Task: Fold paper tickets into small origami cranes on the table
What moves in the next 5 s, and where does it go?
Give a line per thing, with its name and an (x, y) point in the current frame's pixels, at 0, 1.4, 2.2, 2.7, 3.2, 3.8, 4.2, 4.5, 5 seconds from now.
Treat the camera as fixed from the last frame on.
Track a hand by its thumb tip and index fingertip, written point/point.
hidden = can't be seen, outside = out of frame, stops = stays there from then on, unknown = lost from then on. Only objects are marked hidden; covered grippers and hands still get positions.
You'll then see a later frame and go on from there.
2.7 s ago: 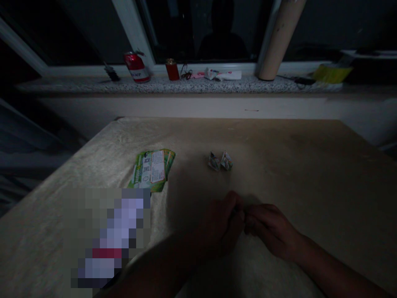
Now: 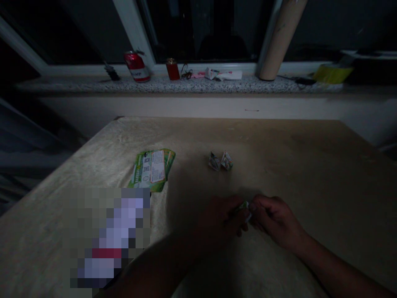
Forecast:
left hand: (253, 211)/(247, 223) (256, 216)/(252, 223) (253, 212)/(248, 220) (252, 209)/(247, 217) (253, 207)/(247, 216) (248, 199)/(245, 212) (252, 206)/(246, 223) (251, 204)/(246, 221) (252, 207)/(246, 218)
right hand: (249, 204)/(256, 225) (247, 205)/(254, 220) (250, 204)/(254, 219) (254, 201)/(258, 222) (254, 202)/(257, 221) (250, 205)/(252, 222) (251, 209)/(258, 230) (251, 210)/(255, 232) (249, 200)/(250, 216)

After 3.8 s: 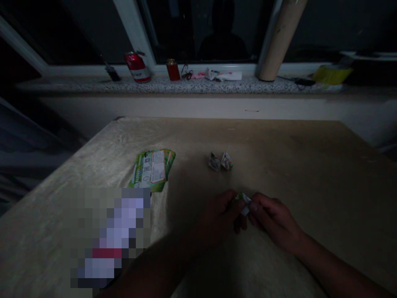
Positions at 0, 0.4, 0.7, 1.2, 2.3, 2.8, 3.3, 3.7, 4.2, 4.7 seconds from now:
folded green and white paper ticket: (244, 204) (247, 217) (247, 212) (247, 209) (247, 206) (247, 203) stops
left hand: (247, 199)/(245, 213) (252, 207)/(246, 223) (251, 204)/(246, 221) (252, 207)/(246, 218) (252, 206)/(244, 209) (251, 204)/(243, 204) (242, 199)/(239, 209) (242, 195)/(239, 205) (241, 194)/(236, 202) (240, 197)/(234, 204)
right hand: (250, 205)/(252, 222) (251, 209)/(258, 230) (250, 210)/(255, 233) (249, 201)/(250, 216) (250, 206)/(250, 211) (249, 207)/(247, 210) (245, 208)/(252, 220) (244, 209)/(249, 226) (244, 209)/(251, 226) (247, 207)/(255, 224)

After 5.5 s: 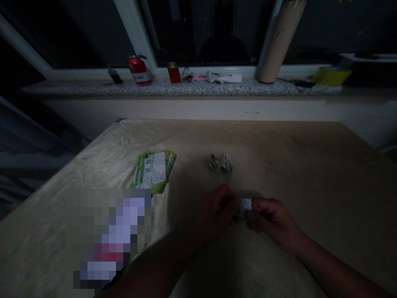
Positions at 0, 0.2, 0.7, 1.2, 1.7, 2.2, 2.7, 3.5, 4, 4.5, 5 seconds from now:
folded green and white paper ticket: (245, 207) (245, 207) (246, 206) (246, 207) (246, 211) (244, 210) (245, 212) (249, 216) (249, 223) (243, 223) (241, 227)
left hand: (241, 199)/(235, 206) (241, 200)/(235, 207) (243, 203)/(239, 213) (248, 206)/(244, 224) (250, 208)/(244, 221) (255, 217)/(249, 229) (258, 224)/(257, 234) (257, 228)/(258, 241) (257, 235)/(252, 244) (249, 204)/(243, 225) (251, 211)/(241, 231)
right hand: (246, 212)/(253, 228) (246, 211)/(253, 227) (252, 203)/(257, 222) (251, 200)/(256, 219) (251, 204)/(256, 222) (250, 204)/(253, 221) (250, 205)/(253, 222) (257, 216)/(255, 236) (257, 224)/(252, 241) (249, 223)/(246, 243) (247, 223)/(249, 244)

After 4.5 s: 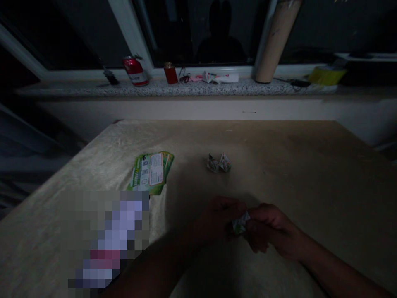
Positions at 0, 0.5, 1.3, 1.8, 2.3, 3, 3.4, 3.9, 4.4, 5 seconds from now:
folded green and white paper ticket: (241, 223) (239, 228) (240, 222) (245, 211) (246, 212) (243, 201) (240, 201) (237, 206) stops
left hand: (247, 204)/(240, 226) (249, 211)/(239, 231) (246, 209)/(239, 219) (246, 204)/(237, 219) (245, 205)/(236, 219) (240, 199)/(237, 212) (239, 203)/(236, 203) (235, 208)/(234, 206) (234, 210)/(232, 211) (235, 207)/(233, 208)
right hand: (246, 224)/(244, 243) (244, 224)/(247, 244) (245, 216)/(248, 233) (252, 203)/(251, 220) (251, 204)/(251, 221) (249, 202)/(251, 217) (244, 201)/(242, 207) (240, 203)/(238, 205) (238, 212)/(235, 205) (240, 205)/(237, 204)

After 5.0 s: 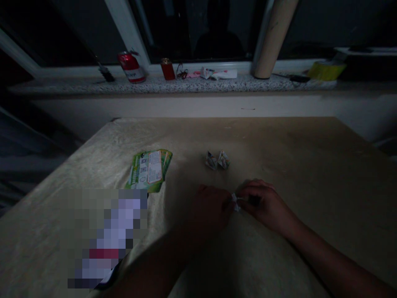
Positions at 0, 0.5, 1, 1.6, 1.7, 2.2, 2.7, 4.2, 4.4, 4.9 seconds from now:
folded green and white paper ticket: (236, 202) (237, 203) (236, 200) (238, 204) (238, 203) (241, 200) (248, 190) (243, 199) (242, 198) (242, 203)
left hand: (234, 203)/(232, 205) (233, 202)/(233, 206) (233, 202)/(232, 201) (235, 198)/(235, 199) (235, 198)/(236, 200) (231, 193)/(232, 196) (233, 201)/(235, 205) (240, 203)/(240, 208) (239, 202)/(238, 207) (243, 202)/(242, 214)
right hand: (239, 202)/(237, 200) (241, 203)/(234, 200) (240, 203)/(234, 194) (239, 199)/(238, 203) (239, 199)/(238, 204) (243, 193)/(242, 195) (258, 178)/(258, 179) (246, 197)/(243, 201) (243, 201)/(245, 209) (243, 203)/(246, 212)

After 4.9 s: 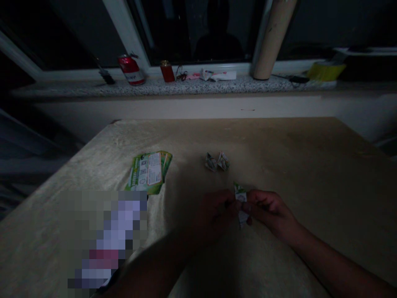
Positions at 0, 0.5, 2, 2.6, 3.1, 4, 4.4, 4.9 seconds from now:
folded green and white paper ticket: (241, 204) (242, 210) (243, 209) (241, 206) (237, 197) (243, 196) (236, 198) (237, 206)
left hand: (242, 204)/(241, 216) (246, 207)/(241, 221) (246, 206)/(244, 219) (242, 201)/(236, 213) (237, 194)/(230, 208) (241, 202)/(237, 204) (233, 200)/(231, 206) (234, 204)/(235, 208)
right hand: (243, 205)/(245, 214) (244, 206)/(248, 219) (247, 206)/(249, 231) (242, 207)/(249, 233) (238, 214)/(244, 228) (235, 212)/(244, 217) (237, 208)/(242, 220) (238, 204)/(243, 219)

